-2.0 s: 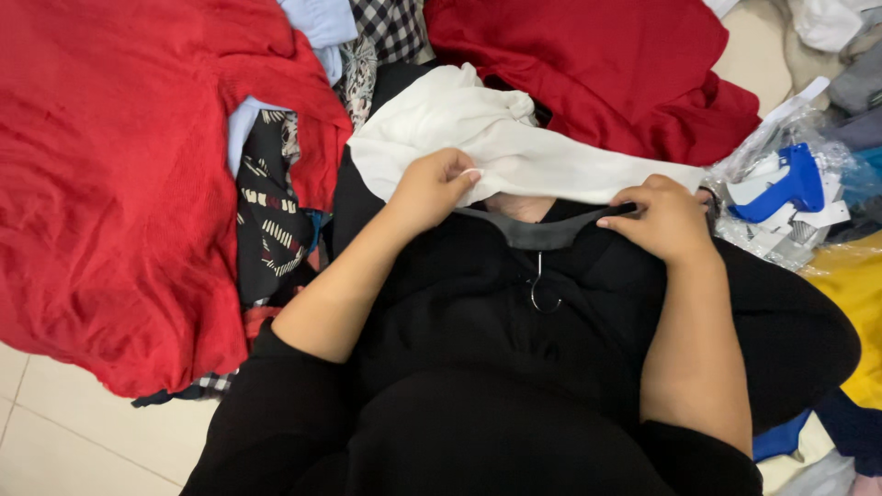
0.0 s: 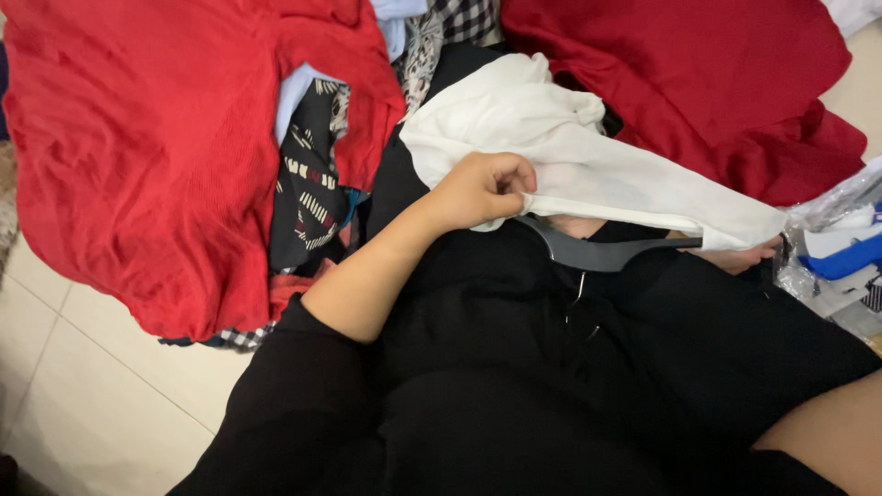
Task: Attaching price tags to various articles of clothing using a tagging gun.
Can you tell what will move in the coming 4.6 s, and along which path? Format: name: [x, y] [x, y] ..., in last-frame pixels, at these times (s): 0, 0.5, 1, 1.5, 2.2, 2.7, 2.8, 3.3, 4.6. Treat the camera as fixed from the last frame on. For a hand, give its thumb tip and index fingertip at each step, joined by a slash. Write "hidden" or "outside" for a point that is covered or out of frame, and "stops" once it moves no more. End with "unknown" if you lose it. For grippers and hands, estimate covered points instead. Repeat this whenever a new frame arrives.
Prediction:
white blouse: [551, 145] [532, 146] [529, 146] [509, 144] [512, 151] [514, 155] [518, 156] [544, 137] [558, 148]
left hand: [520, 211]/[535, 199] [513, 206]/[527, 201] [511, 207]/[525, 201] [508, 212]/[524, 206] [500, 210]/[521, 196] [500, 211]/[520, 200] [499, 212]/[521, 204] [517, 201]/[527, 208] [512, 208]/[522, 191]

